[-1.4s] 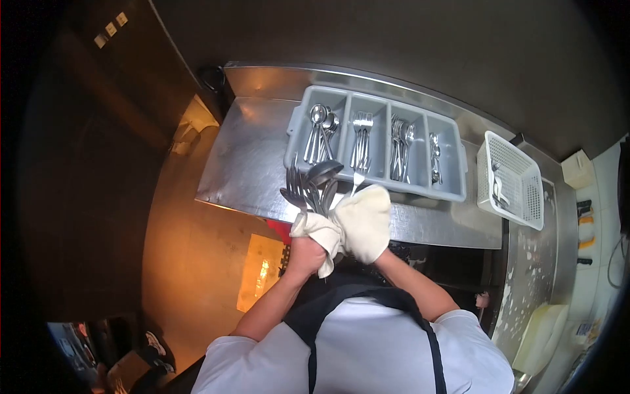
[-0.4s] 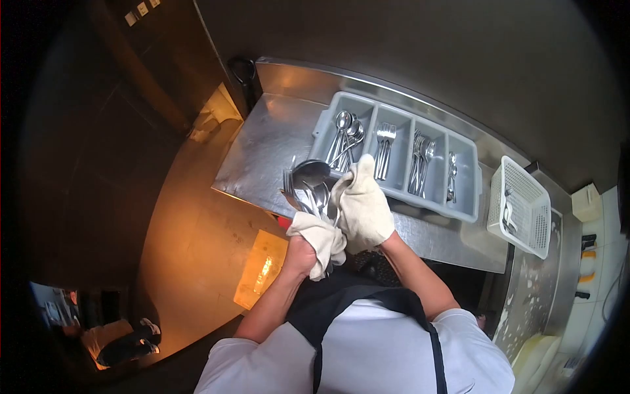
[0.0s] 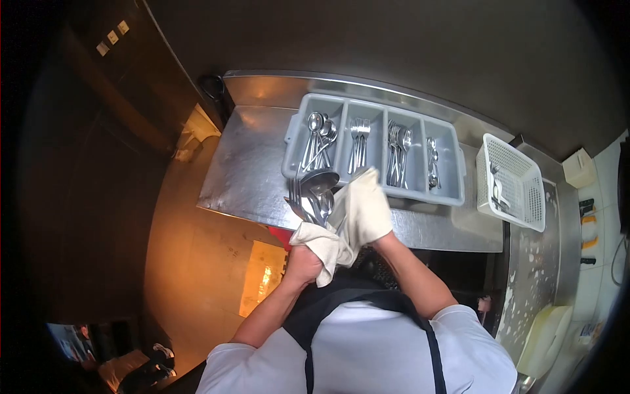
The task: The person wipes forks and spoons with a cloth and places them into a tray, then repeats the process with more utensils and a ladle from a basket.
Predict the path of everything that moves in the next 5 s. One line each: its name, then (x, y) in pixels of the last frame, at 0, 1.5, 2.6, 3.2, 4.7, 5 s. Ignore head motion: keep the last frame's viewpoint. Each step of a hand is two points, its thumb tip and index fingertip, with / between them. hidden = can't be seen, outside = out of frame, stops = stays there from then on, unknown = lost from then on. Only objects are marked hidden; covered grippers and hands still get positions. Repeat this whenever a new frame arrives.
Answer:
white cloth: (348, 223) (362, 224) (326, 231) (333, 244) (348, 225) (349, 216)
bunch of metal cutlery: (311, 202) (323, 199) (298, 201) (302, 219) (313, 214) (306, 208)
metal ladle: (320, 183) (340, 178) (321, 181) (303, 207) (328, 215) (307, 200)
left hand: (333, 245)/(333, 238) (344, 241)/(345, 235) (313, 239)/(316, 231) (323, 246)/(323, 239) (324, 243)/(328, 234) (326, 253)/(326, 242)
right hand: (350, 205)/(353, 198) (375, 190)/(379, 190) (322, 231)/(323, 218) (318, 236)/(327, 229) (350, 199)/(349, 192) (345, 195)/(349, 184)

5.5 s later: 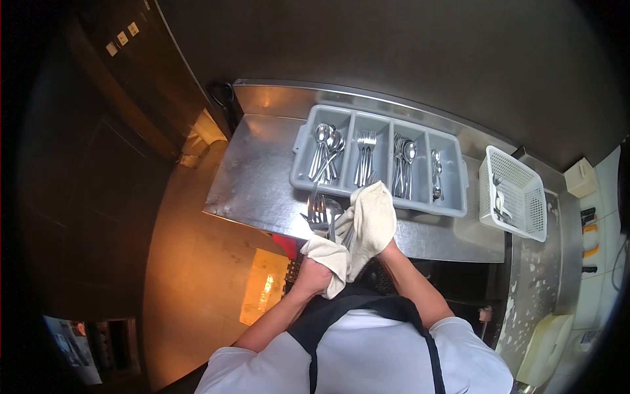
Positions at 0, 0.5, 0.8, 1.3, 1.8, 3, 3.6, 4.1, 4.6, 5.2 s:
white cloth: (358, 234) (349, 229) (348, 236) (359, 232) (352, 251) (427, 240) (443, 233) (442, 251) (448, 231) (383, 244)
bunch of metal cutlery: (321, 215) (303, 219) (313, 216) (327, 205) (333, 214) (411, 200) (423, 211) (418, 220) (416, 220) (357, 208)
metal ladle: (328, 210) (330, 206) (346, 211) (361, 199) (366, 217) (431, 188) (440, 166) stops
metal fork: hidden hidden hidden hidden hidden hidden hidden hidden (410, 216) (376, 184)
left hand: (341, 259)/(342, 252) (323, 248)/(325, 241) (324, 242)/(338, 239) (345, 238)/(352, 233) (340, 254)/(349, 253) (421, 237)/(424, 233) (429, 246)/(427, 238) (426, 255)/(427, 244) (426, 257)/(428, 251) (374, 244)/(374, 236)
right hand: (357, 214)/(358, 209) (352, 199)/(352, 198) (350, 215)/(347, 199) (359, 207)/(360, 201) (355, 230)/(360, 222) (423, 230)/(428, 225) (451, 211)/(446, 214) (443, 232)/(446, 235) (450, 214)/(448, 216) (375, 232)/(380, 226)

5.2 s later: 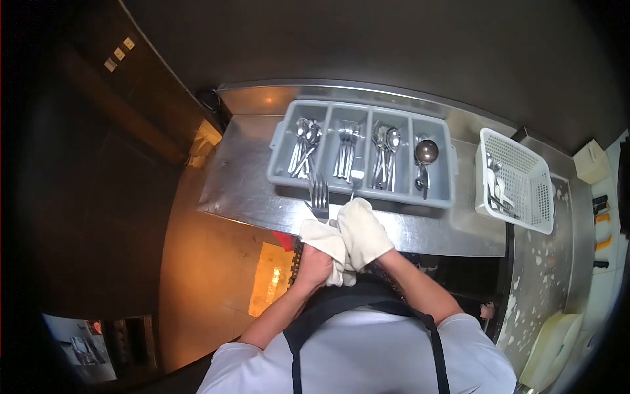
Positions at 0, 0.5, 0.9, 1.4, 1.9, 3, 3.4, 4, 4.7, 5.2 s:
white cloth: (349, 238) (303, 230) (298, 216) (299, 227) (324, 226) (343, 229) (342, 228) (323, 244) (327, 238) (325, 233)
bunch of metal cutlery: (319, 202) (280, 193) (277, 205) (303, 198) (315, 194) (332, 198) (327, 209) hidden hidden hidden
metal fork: (356, 175) (350, 143) (350, 143) (350, 143) (350, 143) (350, 143) hidden hidden hidden hidden
large metal fork: hidden (299, 193) (314, 192) (333, 191) (345, 186) (378, 169) hidden hidden hidden hidden
large metal fork: hidden hidden hidden (327, 193) (331, 192) (339, 195) (351, 197) (362, 200) (393, 167) (393, 142)
left hand: (337, 238)/(338, 229) (293, 235)/(293, 223) (277, 242)/(280, 235) (294, 240)/(302, 229) (315, 238)/(322, 233) (346, 233)/(349, 222) (327, 238)/(335, 234) (316, 254)/(326, 250) (319, 242)/(327, 234) (318, 243)/(327, 236)
right hand: (342, 226)/(348, 219) (296, 208)/(301, 195) (327, 166)/(315, 174) (317, 204)/(316, 200) (342, 209)/(344, 197) (351, 210)/(354, 207) (354, 209)/(355, 196) (328, 225)/(340, 206) (341, 205)/(339, 204) (322, 223)/(325, 210)

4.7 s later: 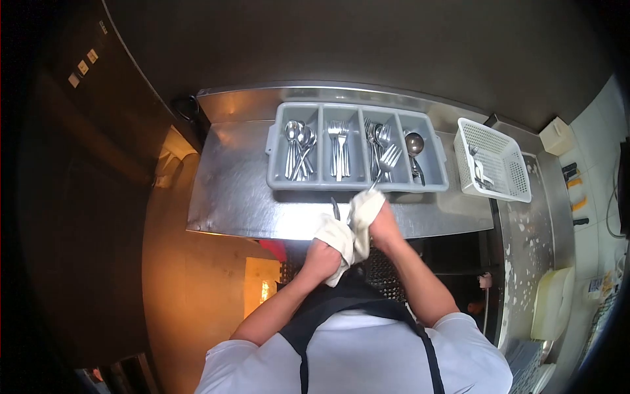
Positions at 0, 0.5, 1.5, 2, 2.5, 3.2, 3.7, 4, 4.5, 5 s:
white cloth: (350, 234) (347, 230) (332, 238) (305, 237) (288, 241) (187, 248) (195, 247) (187, 241) (227, 256) (299, 240)
large metal fork: (388, 161) (383, 138) (383, 138) (383, 138) (383, 138) hidden hidden hidden hidden hidden
long metal spoon: (336, 209) (331, 218) (322, 237) (292, 155) (291, 129) (291, 128) (282, 134) (307, 143) (364, 139) hidden
left hand: (343, 240)/(349, 231) (341, 241)/(347, 233) (313, 260)/(321, 254) (281, 187)/(304, 202) (231, 204)/(268, 200) (173, 250)/(198, 257) (186, 247)/(209, 253) (179, 233)/(199, 249) (235, 241)/(237, 236) (293, 207)/(308, 209)
right hand: (360, 199)/(357, 199) (345, 220)/(345, 207) (332, 209)/(333, 207) (318, 249)/(329, 233) (347, 248)/(347, 238) (298, 164)/(302, 161) (289, 159)/(296, 152) (320, 156)/(319, 152) (349, 180)/(357, 175) (476, 182)/(481, 181)

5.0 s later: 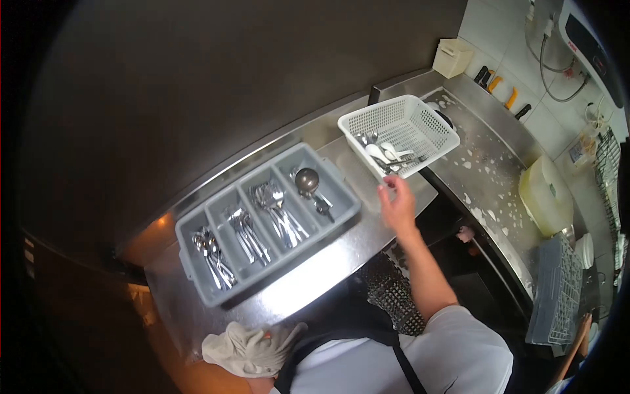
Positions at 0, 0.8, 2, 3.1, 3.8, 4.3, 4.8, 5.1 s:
white cloth: (250, 350) (314, 307) (342, 214) (267, 274) (330, 243) (372, 233) (356, 236) (352, 237)
white ceramic soup spoon: (377, 154) (377, 139) hidden hidden hidden (332, 223) (309, 184) (309, 184)
left hand: (227, 328)/(239, 321) (294, 290)/(298, 283) (356, 202)/(339, 192) (222, 278)/(221, 247) (343, 272)/(340, 263) (357, 245)/(363, 239) (320, 220)/(344, 204) (302, 232)/(326, 210)
right hand: (381, 187)/(387, 180) (387, 148)/(395, 145) (358, 195)/(341, 180) (359, 277)/(339, 263) (317, 214)/(310, 209) (369, 179)/(361, 191) (387, 219)/(387, 214) (392, 152)/(395, 146)

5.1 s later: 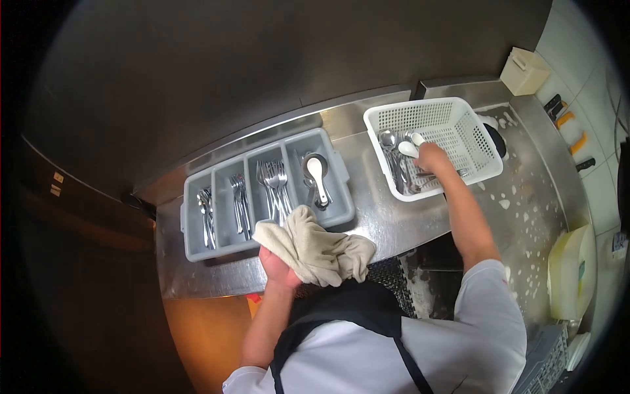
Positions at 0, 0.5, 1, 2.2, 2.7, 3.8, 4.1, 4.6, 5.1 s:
white cloth: (313, 250) (286, 261) (305, 235) (272, 247) (263, 245) (214, 252) (231, 258) (272, 267) (318, 239)
white ceramic soup spoon: (408, 150) (412, 150) (307, 218) hidden hidden hidden hidden hidden (285, 188)
left hand: (262, 229)/(298, 213) (290, 250)/(301, 228) (321, 233)/(314, 220) (240, 241)/(242, 232) (262, 255)/(268, 246) (216, 265)/(222, 251) (235, 262)/(245, 253) (274, 274)/(280, 264) (296, 214)/(314, 214)
right hand: (417, 163)/(424, 158) (422, 160)/(427, 155) (332, 230)/(337, 227) (318, 231)/(301, 226) (273, 225)/(259, 214) (217, 231)/(221, 220) (223, 245)/(224, 225) (272, 244)/(279, 228) (342, 230)/(350, 219)

